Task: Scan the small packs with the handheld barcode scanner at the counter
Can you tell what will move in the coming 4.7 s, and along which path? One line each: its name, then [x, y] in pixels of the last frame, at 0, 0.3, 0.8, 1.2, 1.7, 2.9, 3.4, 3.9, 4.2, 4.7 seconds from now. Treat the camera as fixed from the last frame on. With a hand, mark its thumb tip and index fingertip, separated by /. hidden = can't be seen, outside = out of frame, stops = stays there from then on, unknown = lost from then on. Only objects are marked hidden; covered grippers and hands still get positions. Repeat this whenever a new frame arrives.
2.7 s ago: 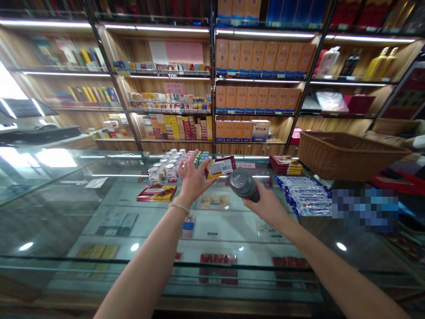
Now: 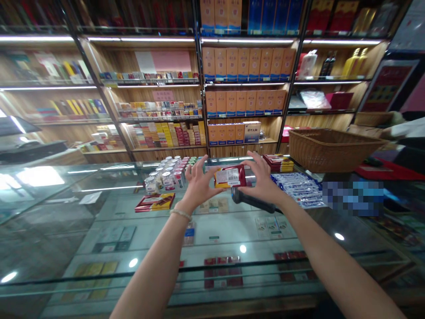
red and yellow small pack: [230, 176] [231, 180] [233, 177] [241, 175] [236, 179] [233, 175] [229, 172] [184, 183] [159, 194] [152, 203]
left hand: [224, 190]/[219, 169] [228, 191]/[224, 172] [227, 187]/[226, 168] [226, 175]/[222, 168] [231, 177]/[227, 181] [222, 185]/[217, 165] [217, 180]/[212, 162] [176, 195]/[171, 171] [152, 207]/[149, 185] [146, 215]/[146, 195]
right hand: [240, 187]/[240, 166] [235, 192]/[234, 168] [232, 189]/[236, 165] [236, 184]/[242, 165] [231, 187]/[234, 170] [241, 183]/[246, 165] [238, 182]/[242, 161] [200, 192]/[204, 171] [175, 203]/[182, 182] [165, 210]/[172, 193]

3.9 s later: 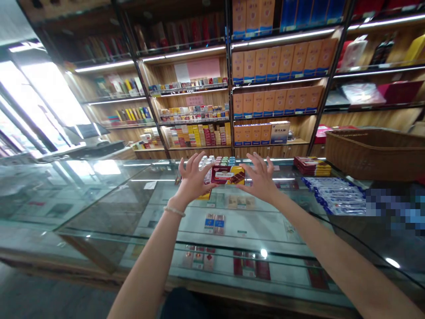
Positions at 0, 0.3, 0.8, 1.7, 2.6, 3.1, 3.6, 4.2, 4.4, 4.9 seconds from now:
red and yellow small pack: [228, 175] [209, 183] [201, 190] [200, 193] [199, 193] [198, 185] stops
left hand: [217, 185]/[214, 166] [198, 193]/[196, 176] [191, 200]/[190, 184] [191, 199]/[187, 191] [188, 198]/[184, 194] [197, 197]/[190, 177] [202, 186]/[203, 171] [249, 180]/[248, 168] [261, 178]/[259, 166] [279, 171]/[278, 160]
right hand: [236, 185]/[240, 167] [216, 192]/[221, 176] [206, 197]/[210, 184] [204, 198]/[212, 188] [206, 198]/[212, 190] [204, 198]/[208, 179] [217, 190]/[216, 177] [266, 182]/[265, 170] [283, 182]/[282, 171] [313, 176]/[312, 166]

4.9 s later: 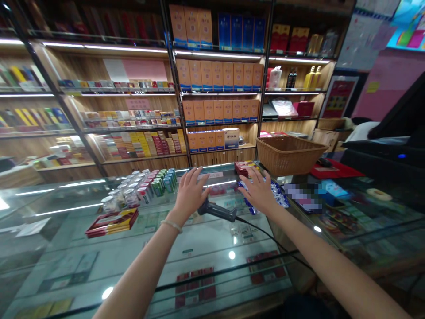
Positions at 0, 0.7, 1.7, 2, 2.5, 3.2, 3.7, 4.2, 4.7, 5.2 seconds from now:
red and yellow small pack: [246, 166] [246, 166] [246, 166] [247, 162] [247, 164] [247, 166] [247, 166] [239, 164] [212, 167] [197, 178]
left hand: [210, 187]/[209, 175] [238, 172]/[236, 161] [242, 175]/[242, 165] [242, 174]/[241, 168] [244, 174]/[241, 165] [243, 176]/[239, 164] [242, 178]/[241, 164] [231, 172]/[231, 159] [200, 177]/[200, 161] [184, 189]/[182, 172]
right hand: [240, 187]/[240, 177] [258, 168]/[259, 160] [256, 172]/[254, 162] [257, 172]/[255, 167] [259, 170]/[255, 169] [259, 171]/[254, 165] [259, 173]/[254, 162] [250, 171]/[248, 158] [224, 174]/[222, 157] [209, 185]/[207, 168]

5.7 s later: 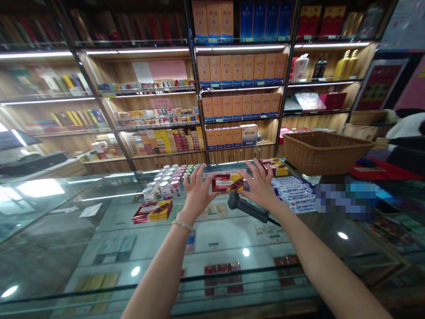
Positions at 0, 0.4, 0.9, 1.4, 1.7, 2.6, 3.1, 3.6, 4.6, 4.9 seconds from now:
dark gray handheld barcode scanner: [247, 207] [247, 207] [247, 207] [247, 207] [247, 207] [247, 207] [247, 207] [247, 207] [245, 195] [258, 176]
red and yellow small pack: [228, 183] [225, 183] [223, 184] [238, 194] [237, 193] [232, 181] [230, 180] [215, 173] [212, 184] [211, 184]
left hand: [216, 192]/[215, 175] [219, 192]/[219, 174] [222, 189]/[221, 174] [234, 200]/[234, 181] [234, 200]/[233, 179] [224, 193]/[218, 168] [218, 191]/[218, 174] [208, 185]/[202, 168] [204, 195]/[200, 179] [204, 194]/[199, 179]
right hand: [239, 189]/[238, 173] [234, 192]/[234, 175] [233, 196]/[233, 171] [235, 194]/[231, 176] [235, 194]/[232, 176] [243, 187]/[243, 172] [239, 186]/[240, 171] [230, 198]/[243, 169] [241, 203]/[244, 193] [249, 179]/[250, 172]

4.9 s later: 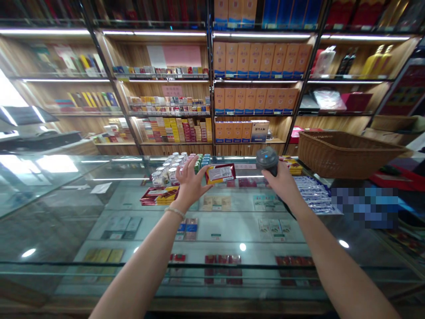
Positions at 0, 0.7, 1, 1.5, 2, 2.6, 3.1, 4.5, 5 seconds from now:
dark gray handheld barcode scanner: [272, 170] [243, 190] [243, 190] [243, 188] [252, 183] [249, 192] [246, 197] [252, 205] [252, 205]
red and yellow small pack: [220, 174] [217, 172] [216, 172] [216, 171] [218, 172] [217, 171] [218, 172] [233, 182] [231, 183]
left hand: [212, 183]/[208, 168] [209, 182]/[205, 166] [210, 182]/[205, 167] [208, 182]/[205, 166] [209, 182]/[205, 166] [209, 182]/[204, 166] [210, 183]/[206, 167] [225, 192]/[223, 167] [228, 192]/[229, 172]
right hand: [261, 172]/[263, 165] [237, 198]/[236, 187] [237, 201]/[236, 187] [237, 198]/[238, 187] [248, 189]/[253, 181] [239, 199]/[245, 188] [233, 206]/[241, 191] [241, 194]/[243, 174] [240, 195]/[240, 169]

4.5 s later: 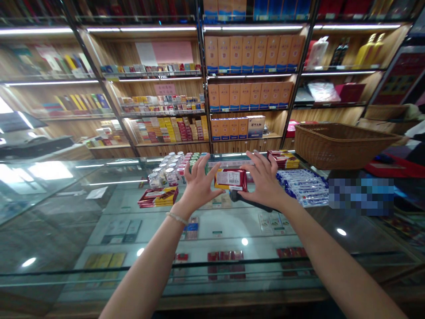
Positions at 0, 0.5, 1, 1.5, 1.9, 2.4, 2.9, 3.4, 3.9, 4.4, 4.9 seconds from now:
red and yellow small pack: [231, 179] [229, 181] [233, 184] [230, 180] [232, 175] [232, 174] [211, 168] [169, 184] [157, 195] [160, 198] [159, 198]
left hand: [224, 190]/[220, 165] [227, 190]/[226, 170] [233, 192]/[229, 169] [232, 194]/[226, 171] [226, 189]/[216, 159] [222, 187]/[216, 163] [202, 182]/[194, 157] [158, 195]/[150, 176] [145, 208]/[141, 189] [150, 210]/[147, 193] [149, 208]/[147, 194]
right hand: [240, 191]/[240, 171] [238, 192]/[237, 166] [233, 194]/[234, 165] [236, 190]/[237, 169] [240, 186]/[242, 167] [240, 186]/[244, 166] [220, 180]/[225, 160] [177, 195]/[184, 173] [160, 204]/[170, 185] [162, 206]/[171, 189] [161, 208]/[171, 187]

